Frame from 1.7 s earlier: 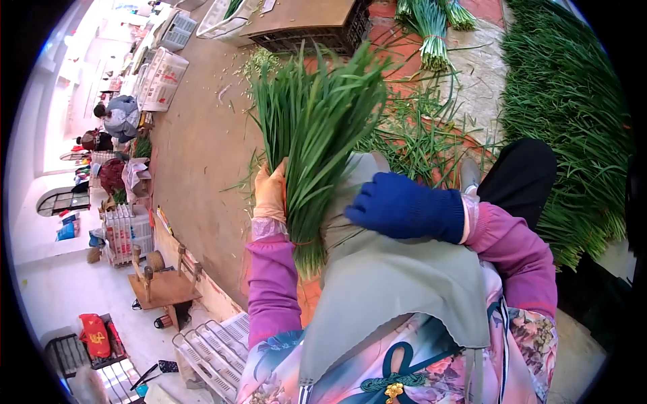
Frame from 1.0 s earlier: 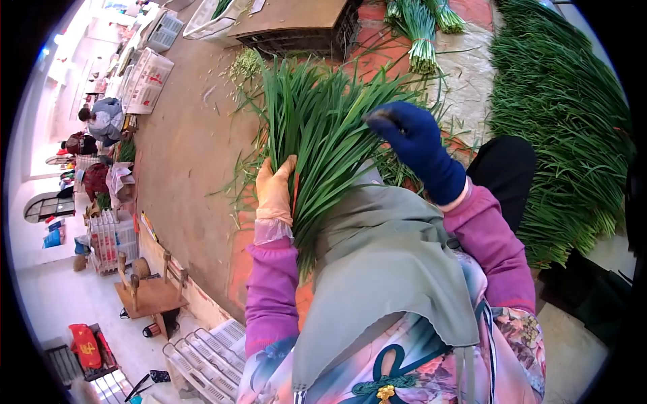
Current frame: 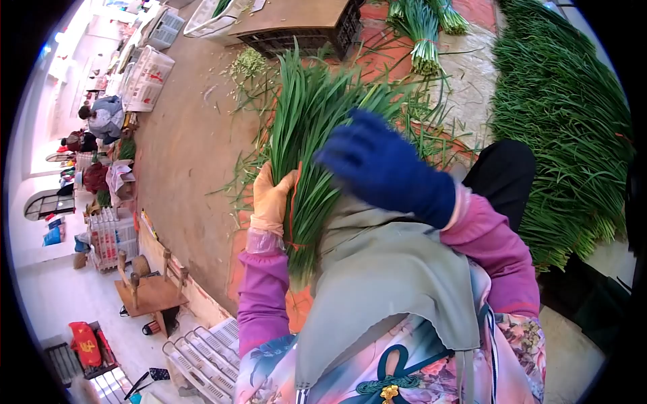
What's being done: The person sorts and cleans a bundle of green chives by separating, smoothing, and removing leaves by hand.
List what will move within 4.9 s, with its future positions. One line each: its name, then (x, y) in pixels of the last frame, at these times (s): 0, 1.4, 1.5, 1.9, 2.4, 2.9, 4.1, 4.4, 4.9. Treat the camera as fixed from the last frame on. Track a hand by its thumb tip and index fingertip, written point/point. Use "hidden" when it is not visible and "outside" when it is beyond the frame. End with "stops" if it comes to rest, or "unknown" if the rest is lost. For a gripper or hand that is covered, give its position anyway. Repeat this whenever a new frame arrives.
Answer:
bundle of green chives tied with a red band: (308, 162) (311, 165) (309, 167) (307, 168) (298, 182) (306, 174) (324, 177) (326, 178) (331, 166)
left hand: (297, 174)/(290, 157) (289, 173)/(283, 163) (290, 173)/(283, 163) (290, 174)/(282, 164) (272, 191)/(270, 177) (282, 206)/(280, 189) (291, 209)/(289, 189) (298, 200)/(293, 183) (319, 185)/(306, 167)
right hand: (343, 179)/(318, 155) (335, 148)/(334, 151) (334, 186)/(328, 181) (364, 286)/(358, 274) (340, 221)/(313, 191) (334, 178)/(324, 160) (323, 107)/(279, 91) (347, 118)/(342, 111) (324, 168)/(320, 171)

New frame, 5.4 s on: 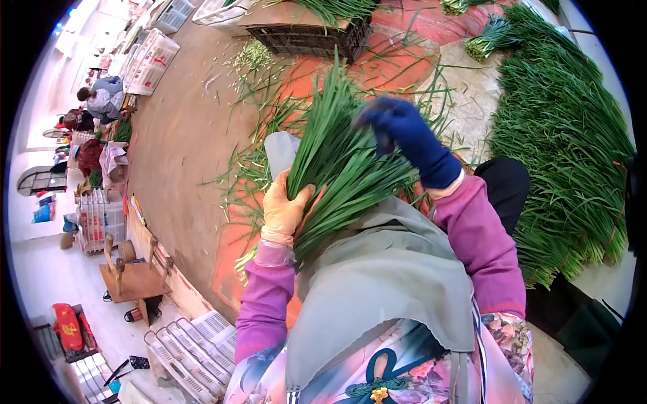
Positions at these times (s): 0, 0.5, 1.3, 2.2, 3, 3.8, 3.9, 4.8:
bundle of green chives tied with a red band: (332, 177) (320, 180) (307, 186) (296, 173) (302, 161) (312, 180) (304, 180) (298, 172)
left hand: (311, 187)/(300, 169) (305, 183)/(305, 169) (286, 204)/(273, 170) (283, 231)/(284, 199) (296, 172)/(292, 164) (297, 223)/(290, 186) (291, 212)/(284, 188) (287, 198)/(287, 189)
right hand: (369, 124)/(361, 127) (342, 194)/(326, 155) (341, 233)/(328, 203) (431, 163)/(438, 131) (338, 195)/(315, 168) (362, 192)/(345, 171) (363, 184)/(343, 158) (303, 175)/(291, 155)

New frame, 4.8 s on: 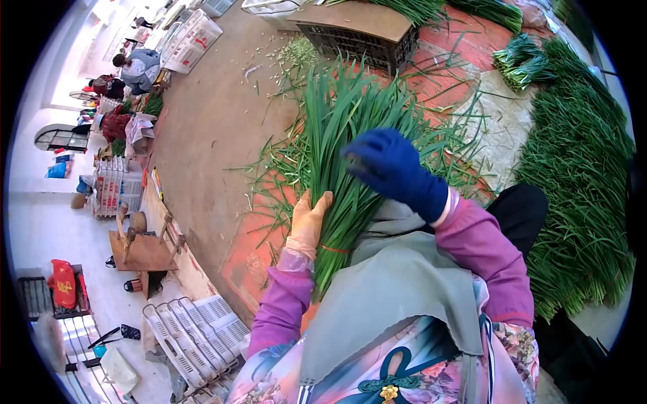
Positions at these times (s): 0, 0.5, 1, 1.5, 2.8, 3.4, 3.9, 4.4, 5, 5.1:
bundle of green chives tied with a red band: (342, 172) (347, 173) (347, 174) (358, 160) (375, 189) (380, 191) (384, 190) (385, 192) (395, 198) (394, 197)
left hand: (328, 194)/(328, 186) (325, 196)/(320, 186) (322, 191)/(317, 184) (337, 171)/(334, 165) (341, 208)/(340, 193) (344, 211)/(344, 195) (345, 210)/(345, 195) (350, 208)/(348, 193) (368, 206)/(359, 190) (368, 207)/(359, 190)
right hand: (353, 175)/(347, 154) (370, 164)/(368, 161) (450, 234)/(449, 228) (372, 201)/(351, 182) (427, 89)/(422, 92) (433, 49)/(417, 52) (447, 83)/(430, 83) (403, 92)/(395, 77) (448, 73)/(430, 51) (435, 90)/(407, 71)

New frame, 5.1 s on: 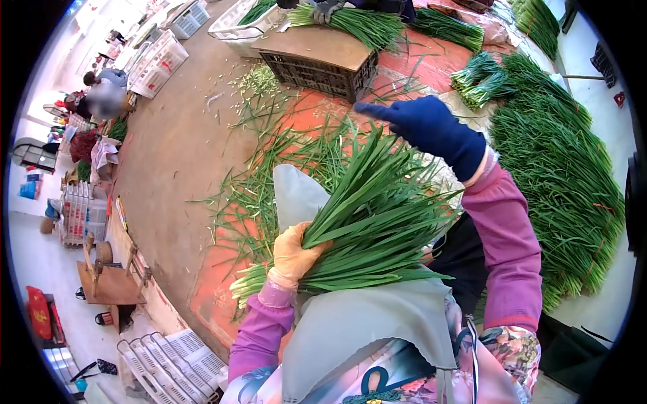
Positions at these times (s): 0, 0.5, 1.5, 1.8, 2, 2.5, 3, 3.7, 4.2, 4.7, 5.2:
bundle of green chives tied with a red band: (354, 230) (356, 233) (359, 234) (357, 231) (347, 226) (300, 202) (316, 203) (321, 205) (323, 206) (330, 207) (331, 204)
left hand: (328, 241)/(319, 226) (331, 243)/(322, 227) (336, 241)/(325, 223) (330, 246)/(315, 213) (306, 286)/(275, 221) (273, 254)/(280, 228) (298, 218)/(296, 208) (303, 226)/(301, 212) (305, 227)/(302, 214) stops
right hand: (392, 124)/(364, 107) (387, 121)/(361, 96) (389, 165)/(391, 159) (402, 132)/(400, 108) (433, 170)/(437, 140) (456, 190)/(460, 170) (366, 258)/(354, 246) (421, 138)/(409, 127) (354, 188)/(374, 171) (435, 155)/(420, 153) (404, 156)/(410, 137)

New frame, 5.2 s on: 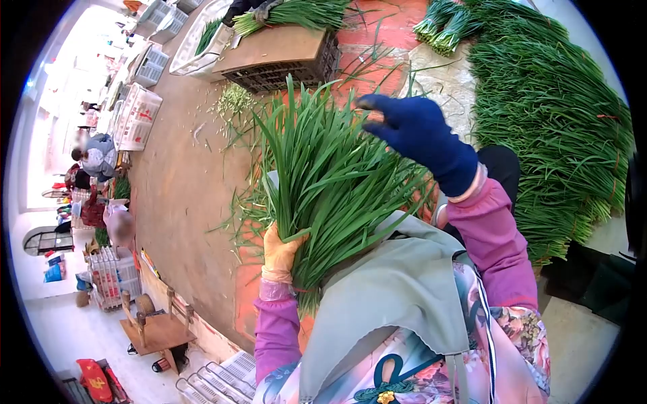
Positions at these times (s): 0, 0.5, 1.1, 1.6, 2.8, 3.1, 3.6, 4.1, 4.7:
bundle of green chives tied with a red band: (323, 197) (325, 196) (324, 199) (329, 199) (318, 198) (303, 197) (301, 210) (298, 215) (316, 216)
left hand: (306, 230)/(298, 217) (308, 233)/(299, 216) (309, 233)/(300, 218) (305, 229)/(299, 216) (299, 223)/(296, 217) (281, 219)/(282, 214) (271, 223)/(276, 217) (270, 224)/(273, 218) (290, 260)/(263, 223)
right hand: (368, 128)/(369, 107) (355, 149)/(362, 140) (369, 180)/(350, 160) (415, 117)/(411, 107) (383, 168)/(379, 150) (343, 229)/(312, 216) (351, 258)/(327, 244) (348, 246)/(319, 234) (374, 225)/(350, 213)

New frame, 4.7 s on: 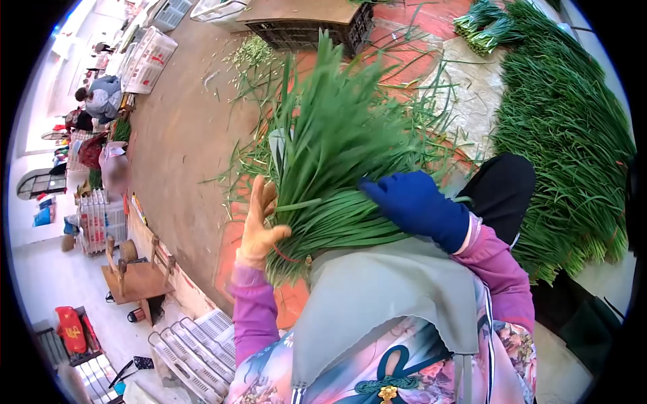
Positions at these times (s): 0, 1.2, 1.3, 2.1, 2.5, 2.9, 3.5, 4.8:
bundle of green chives tied with a red band: (323, 182) (331, 168) (331, 170) (346, 166) stops
left hand: (287, 224)/(264, 180) (347, 214)/(348, 192) stops
right hand: (383, 204)/(361, 186) (361, 173)/(364, 162) (360, 175)/(363, 165) (429, 152)/(429, 145) (423, 154)/(423, 147) (416, 166)/(415, 153) (410, 154)/(402, 160) (433, 124)/(423, 130)

